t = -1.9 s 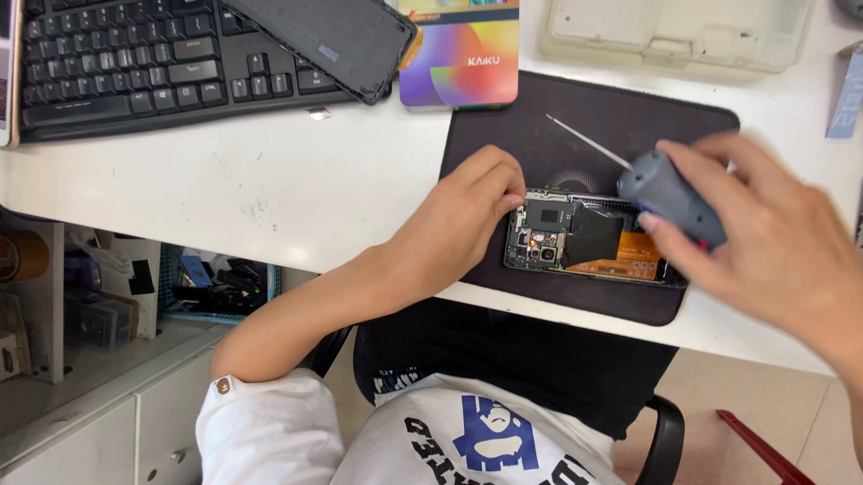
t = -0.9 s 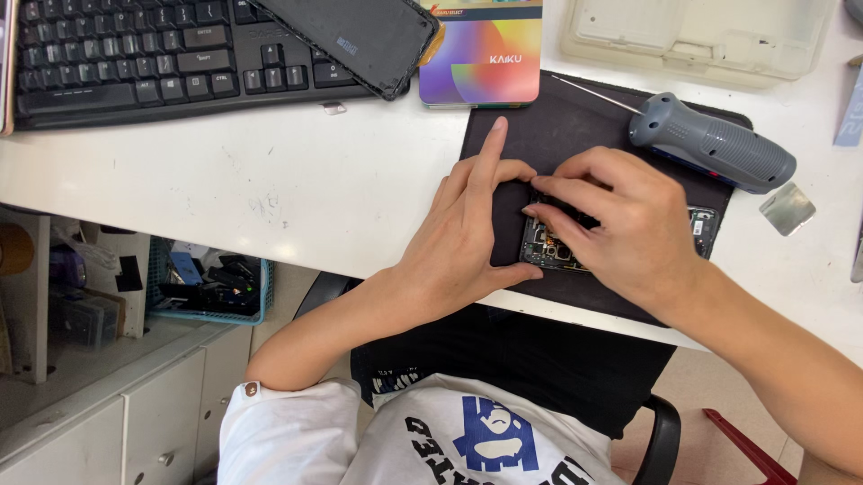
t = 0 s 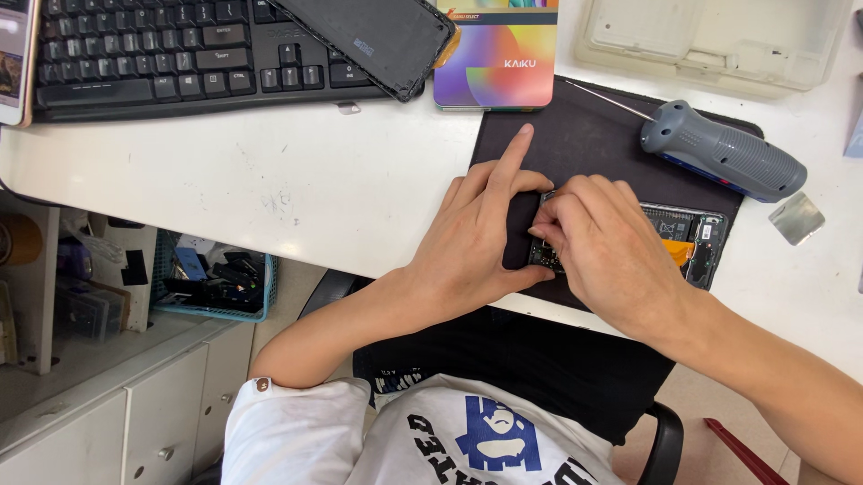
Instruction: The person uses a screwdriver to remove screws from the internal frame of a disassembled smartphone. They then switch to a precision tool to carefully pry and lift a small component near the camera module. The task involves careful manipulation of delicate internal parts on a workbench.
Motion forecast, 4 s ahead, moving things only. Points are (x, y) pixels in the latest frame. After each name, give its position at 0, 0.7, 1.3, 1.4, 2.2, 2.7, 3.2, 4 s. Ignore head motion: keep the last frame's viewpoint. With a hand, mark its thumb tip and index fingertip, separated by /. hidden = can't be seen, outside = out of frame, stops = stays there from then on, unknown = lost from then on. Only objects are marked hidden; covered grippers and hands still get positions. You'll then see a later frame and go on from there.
gray electric screwdriver: (715, 148) (715, 148) (715, 148) (715, 148) (715, 148) (717, 140) (709, 149) (668, 237)
black adhesive strip scrap: hidden (540, 265) (602, 275) (604, 283) hidden hidden (363, 144) (363, 144)
left hand: (546, 278)/(525, 133) (550, 271)/(526, 132) (547, 282)/(558, 158) (559, 286)/(574, 189) (556, 274)/(567, 249) (371, 159)/(383, 149) (335, 158)/(346, 133) (540, 270)/(534, 146)
right hand: (533, 230)/(548, 225) (557, 263)/(557, 255) (632, 255)/(627, 245) (624, 262)/(628, 246) (595, 317)/(584, 278) (718, 167)/(758, 105) (689, 181)/(724, 108) (682, 256)/(678, 209)

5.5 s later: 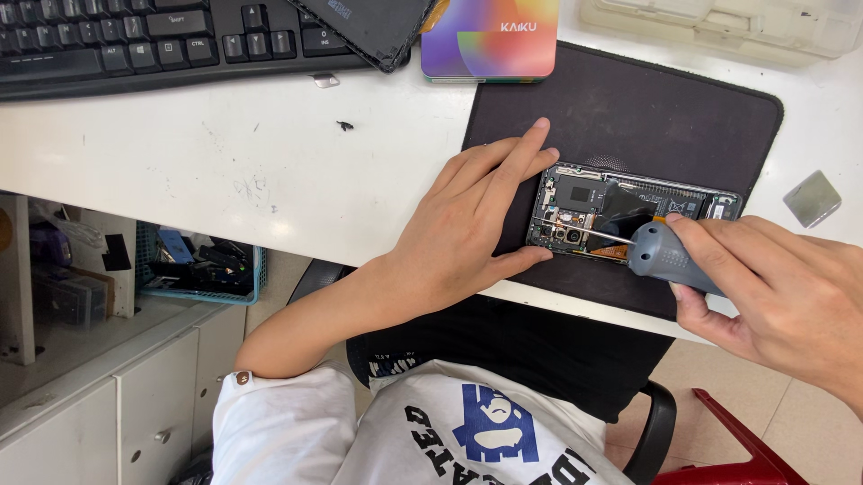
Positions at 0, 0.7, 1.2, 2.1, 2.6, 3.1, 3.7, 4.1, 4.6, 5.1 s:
gray electric screwdriver: (672, 256) (671, 258) (668, 257) (666, 268) stops
left hand: (548, 259)/(540, 122) (548, 258)/(540, 124) (548, 260)/(541, 125) (544, 259)/(551, 143) stops
right hand: (692, 278)/(677, 220) (691, 285)/(677, 224) (687, 284)/(676, 226) (688, 295)/(677, 236) (687, 300)/(672, 240) (689, 301)/(674, 241) (685, 299)/(674, 241) (690, 298)/(674, 239) (687, 300)/(673, 242) (678, 303)/(670, 240)

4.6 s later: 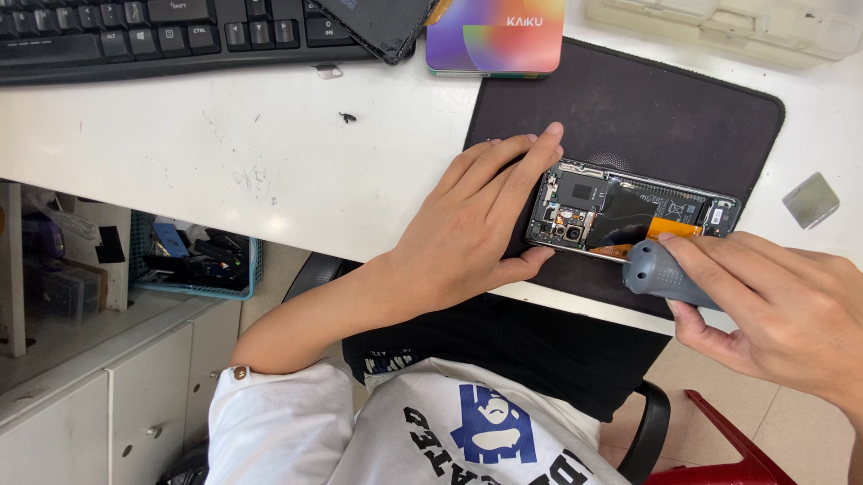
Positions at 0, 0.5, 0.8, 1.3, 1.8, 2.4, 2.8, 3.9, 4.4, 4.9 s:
gray electric screwdriver: (666, 272) (662, 272) (657, 277) (662, 269) (659, 274) (660, 275) (661, 272) (697, 262) stops
left hand: (544, 254)/(553, 138) (543, 252)/(554, 134) (542, 251)/(552, 135) (542, 253)/(552, 136) (541, 250)/(552, 137) (540, 252)/(551, 135) (541, 252)/(552, 134) (510, 247)/(522, 230) (361, 117)/(355, 112) (339, 104)/(331, 105)
right hand: (684, 300)/(673, 242) (676, 303)/(670, 240) (668, 310)/(668, 245) (676, 298)/(672, 236) (675, 305)/(670, 242) (674, 304)/(669, 241) (673, 302)/(669, 238) (694, 282)/(699, 223) stops

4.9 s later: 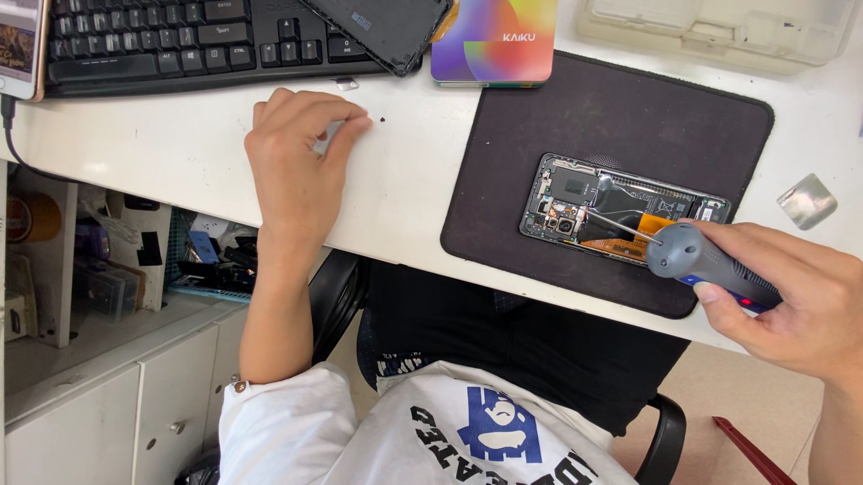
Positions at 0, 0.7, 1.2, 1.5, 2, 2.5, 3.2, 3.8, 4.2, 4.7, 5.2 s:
gray electric screwdriver: (697, 260) (673, 289) (730, 312) (711, 282) (677, 301) (704, 271) (650, 250) (649, 252) (649, 256) (666, 268) (693, 296)
left hand: (364, 117)/(357, 118) (551, 267)/(545, 251) (409, 217)/(396, 221) (465, 201)/(469, 175) (528, 253)/(527, 245) (400, 132)/(372, 136) (525, 252)/(563, 148) (525, 244)/(554, 144) (528, 247)/(558, 146) (523, 258)/(552, 145) (524, 244)/(551, 142)
right hand: (699, 280)/(698, 227) (677, 311)/(673, 247) (734, 338)/(726, 272) (713, 307)/(711, 241) (687, 326)/(688, 262) (710, 295)/(713, 233) (675, 269)/(655, 212) (678, 271)/(654, 214) (679, 279)/(653, 220) (695, 298)/(673, 236) (717, 322)/(707, 264)

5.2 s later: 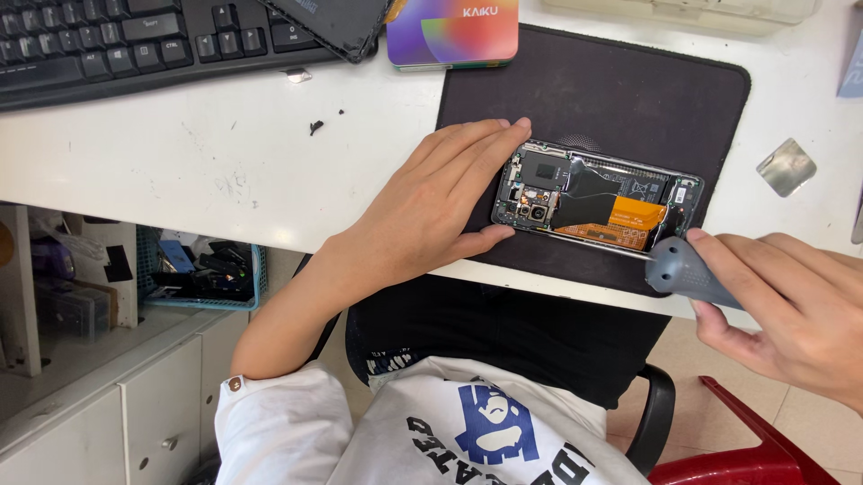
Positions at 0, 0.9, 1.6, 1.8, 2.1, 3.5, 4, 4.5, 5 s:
gray electric screwdriver: (688, 272) (711, 305) (703, 301) (709, 302) (748, 316) (733, 282) (690, 255) (685, 257) (684, 260)
disassembled smartphone: (596, 199) (587, 197) (590, 195) (584, 194) (580, 197) (643, 248) (636, 243) stops
left hand: (505, 235)/(522, 124) (561, 240)/(605, 142) (545, 237)/(593, 142) (547, 240)/(591, 143) (543, 243)/(594, 146) (576, 278)/(629, 136) (566, 273)/(578, 133) (564, 272)/(573, 128) (562, 274)/(569, 129)
right hand: (714, 296)/(701, 237) (720, 329)/(735, 279) (711, 327)/(726, 275) (718, 327)/(732, 278) (751, 336)/(769, 286) (736, 302)/(753, 238) (708, 287)/(711, 224) (695, 289)/(703, 225) (695, 294)/(700, 230)

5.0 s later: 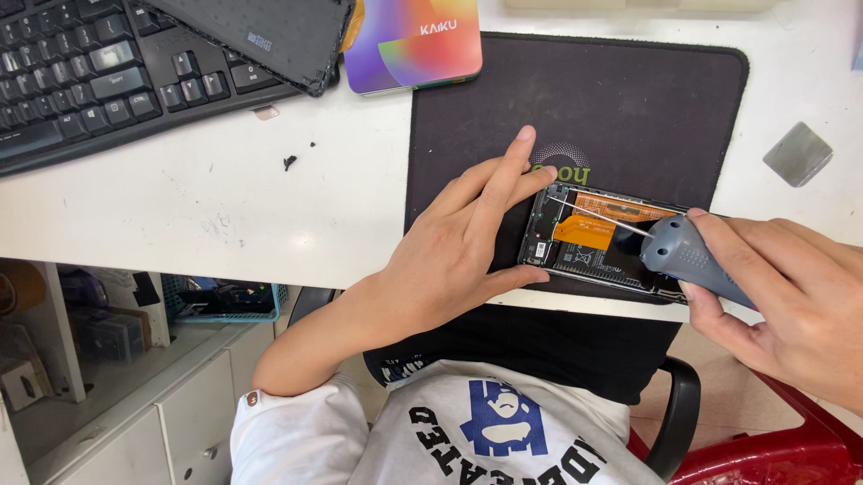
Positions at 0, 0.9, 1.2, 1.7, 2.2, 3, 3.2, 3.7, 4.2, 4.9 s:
gray electric screwdriver: (685, 253) (681, 240) (669, 257) (683, 252) (680, 260) (673, 267) (679, 263) (676, 267) (673, 270) (673, 275)
right hand: (698, 288)/(700, 220) (694, 273)/(694, 206) (684, 283)/(679, 221) (694, 282)/(693, 219) (693, 292)/(692, 228) (688, 300)/(684, 238) (690, 296)/(694, 233) (695, 299)/(690, 235) (692, 300)/(686, 234) (692, 305)/(682, 240)

